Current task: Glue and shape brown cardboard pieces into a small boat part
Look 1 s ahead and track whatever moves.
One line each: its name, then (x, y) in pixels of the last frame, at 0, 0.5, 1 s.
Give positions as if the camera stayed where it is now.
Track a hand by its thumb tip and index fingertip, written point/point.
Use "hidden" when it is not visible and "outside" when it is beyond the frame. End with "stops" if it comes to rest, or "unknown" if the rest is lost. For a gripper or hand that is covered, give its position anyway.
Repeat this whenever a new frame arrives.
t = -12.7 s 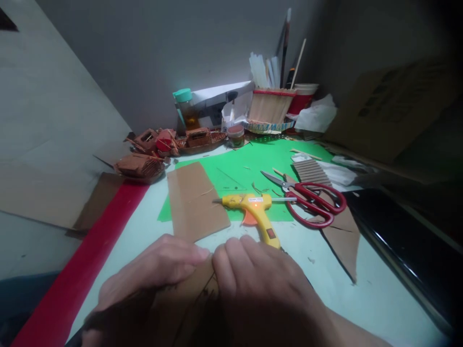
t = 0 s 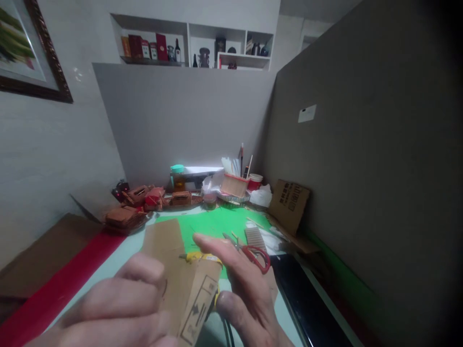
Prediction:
folded brown cardboard boat hull: (190, 304) (175, 302) (173, 306)
right hand: (214, 299)/(204, 243) (182, 298)/(172, 272) (184, 278)/(174, 279)

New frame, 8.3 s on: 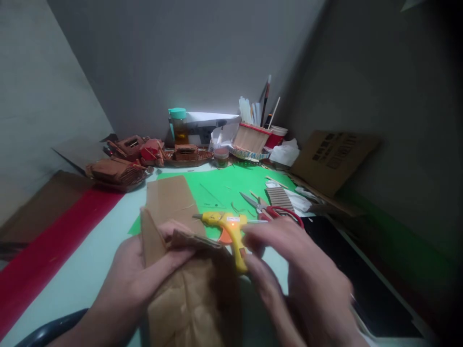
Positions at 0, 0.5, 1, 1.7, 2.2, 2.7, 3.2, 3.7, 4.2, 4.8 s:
folded brown cardboard boat hull: (192, 299) (188, 291) (188, 294) (187, 302) (176, 304) (174, 307) (191, 296) (184, 302) (201, 284) (215, 269)
left hand: (195, 244)/(199, 245) (201, 247)/(202, 246) (199, 252)/(195, 252) (197, 259)/(193, 240) (187, 273)/(185, 274) (187, 259)/(185, 268) (199, 244)/(184, 211) (191, 236)/(191, 210) (160, 211)/(154, 203) (179, 222)/(181, 229)
right hand: (249, 260)/(239, 238) (215, 261)/(224, 283) (213, 264)/(221, 278) (207, 264)/(203, 270) (201, 294)/(211, 300) (189, 295)/(186, 256) (206, 278)/(204, 284) (207, 271)/(203, 282) unknown

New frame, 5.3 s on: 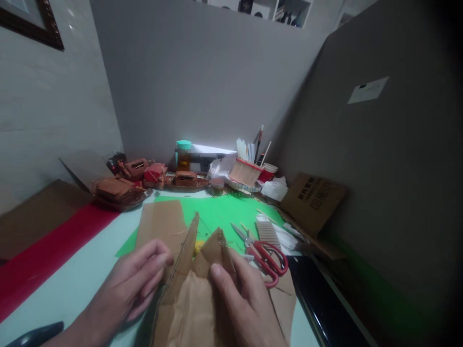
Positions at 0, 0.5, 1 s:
folded brown cardboard boat hull: (195, 304) (195, 287) (196, 301)
right hand: (213, 264)/(214, 249) (212, 264)/(212, 251) (212, 265)/(212, 267)

